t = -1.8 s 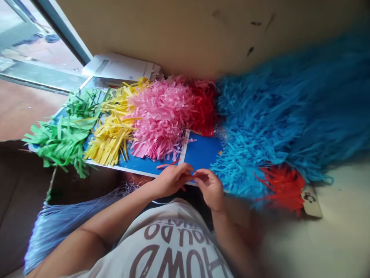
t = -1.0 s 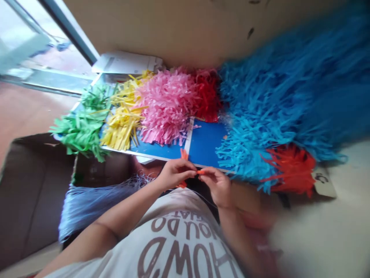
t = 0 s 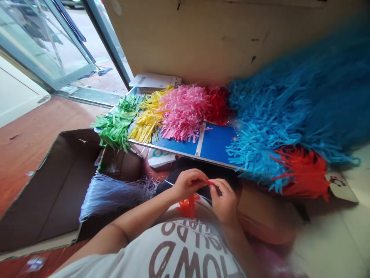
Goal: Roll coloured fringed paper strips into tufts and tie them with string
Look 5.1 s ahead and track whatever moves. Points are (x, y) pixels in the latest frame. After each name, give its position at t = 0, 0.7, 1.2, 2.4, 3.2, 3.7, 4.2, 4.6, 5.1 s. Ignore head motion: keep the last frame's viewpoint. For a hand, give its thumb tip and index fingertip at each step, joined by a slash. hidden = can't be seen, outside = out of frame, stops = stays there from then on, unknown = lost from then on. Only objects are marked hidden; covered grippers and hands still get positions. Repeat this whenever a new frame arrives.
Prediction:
orange paper tuft: (188, 204) (177, 189) (194, 195) (201, 196) (202, 204) (192, 200) (191, 192) (210, 188) (211, 187)
white string: (169, 183) (212, 200) (256, 204) (218, 181) (216, 177) (252, 192) (230, 194) (231, 178) (233, 178)
left hand: (209, 183)/(207, 184) (197, 172)/(195, 172) (229, 191)/(223, 192) (216, 177)/(211, 177) (215, 187)/(210, 183) (207, 182)/(209, 180) (213, 185)/(218, 183) (218, 170)/(222, 171) (222, 168)/(225, 170)
right hand: (214, 183)/(208, 183) (232, 211)/(231, 213) (300, 227)/(293, 231) (220, 185)/(216, 187) (213, 186)/(215, 177) unknown

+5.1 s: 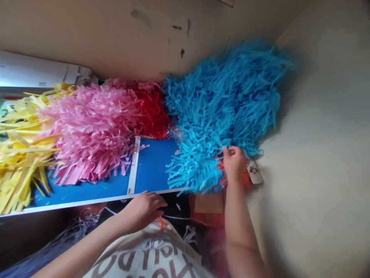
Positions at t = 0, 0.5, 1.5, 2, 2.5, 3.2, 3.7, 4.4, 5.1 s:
orange paper tuft: (161, 222) (162, 221) (135, 209) (135, 209) (135, 209) (135, 209) (135, 209) hidden hidden
white string: (176, 218) (178, 217) (191, 218) (196, 219) (114, 218) (188, 217) (158, 180) (129, 190) (144, 193)
blue paper tuft: hidden (230, 149) (167, 222) (176, 221) (171, 229) (140, 241) (121, 225) (108, 231) (118, 225)
left hand: (163, 210)/(168, 208) (163, 209)/(168, 206) (180, 218)/(179, 223) (199, 218)/(195, 223) (187, 220)/(187, 221) (163, 231)/(163, 233) (133, 207)/(144, 197) (122, 199)/(129, 198) (126, 193)/(134, 193)
right hand: (223, 147)/(227, 148) (234, 140)/(233, 144) unknown

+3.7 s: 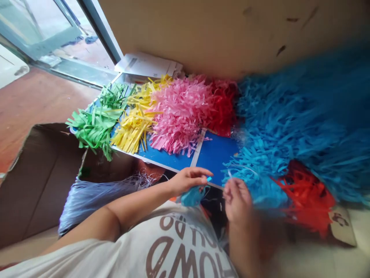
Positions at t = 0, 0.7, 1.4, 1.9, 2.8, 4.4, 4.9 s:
white string: (230, 175) (201, 172) (209, 179) (205, 174) (213, 195) (205, 183) (231, 226)
blue paper tuft: (193, 195) (184, 195) (187, 195) (192, 196) (184, 195) (180, 205) (172, 205)
left hand: (207, 186)/(210, 183) (201, 177)/(199, 178) (202, 173)/(201, 175) (204, 184)/(201, 181) (201, 183)/(199, 185) (205, 192)/(201, 186) (201, 201)/(203, 203)

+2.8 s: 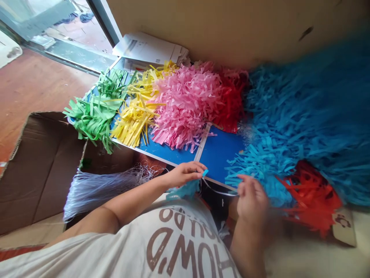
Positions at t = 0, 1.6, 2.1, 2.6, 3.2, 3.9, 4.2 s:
white string: (217, 191) (209, 179) (234, 220) (225, 212) hidden hidden hidden
blue paper tuft: (186, 188) (182, 198) (173, 197) (179, 176) (183, 182) stops
left hand: (205, 179)/(202, 179) (209, 188)/(205, 182) (203, 194)/(206, 196) (209, 206)/(214, 202) (204, 150)/(209, 152) unknown
right hand: (247, 178)/(239, 178) (208, 180)/(205, 179) unknown

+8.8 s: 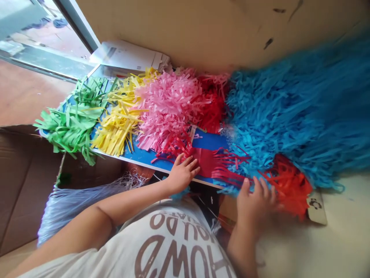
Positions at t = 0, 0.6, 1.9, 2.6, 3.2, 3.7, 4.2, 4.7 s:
red fringed paper strip: (205, 161) (199, 159) (204, 159) (202, 158) (207, 157) (203, 156) stops
left hand: (194, 172)/(201, 169) (165, 152)/(169, 143) (198, 160)/(196, 158) (194, 151)/(192, 150) (199, 158)/(197, 159) (194, 154)/(196, 157) (193, 151)/(189, 153) (192, 152)/(189, 152)
right hand: (240, 179)/(248, 174) (211, 172)/(208, 171) (212, 161)/(212, 163) (212, 157)/(215, 163) (209, 164)/(208, 162) (210, 161)/(208, 159) (211, 154)/(215, 161) (210, 154)/(216, 159)

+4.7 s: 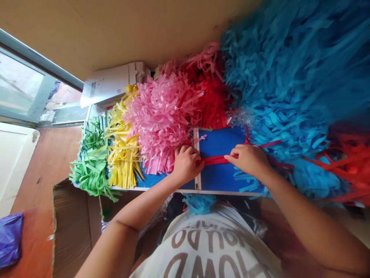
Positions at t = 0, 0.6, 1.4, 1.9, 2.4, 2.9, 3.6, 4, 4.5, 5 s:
left hand: (203, 161)/(199, 161) (205, 165)/(209, 164) (208, 159)/(207, 159) (199, 160)/(199, 160) (198, 157)/(196, 158) (205, 162)/(206, 162) (203, 161)/(203, 161) (201, 159)/(200, 159) (206, 160)/(210, 158) (211, 160)/(208, 161)
right hand: (226, 154)/(235, 158) (230, 165)/(226, 159) (215, 160)/(219, 159) (227, 156)/(229, 158) (226, 152)/(232, 156) (220, 157)/(220, 160) (221, 157)/(220, 159) (228, 155)/(231, 156) (228, 154)/(231, 154) (214, 157)/(217, 161)

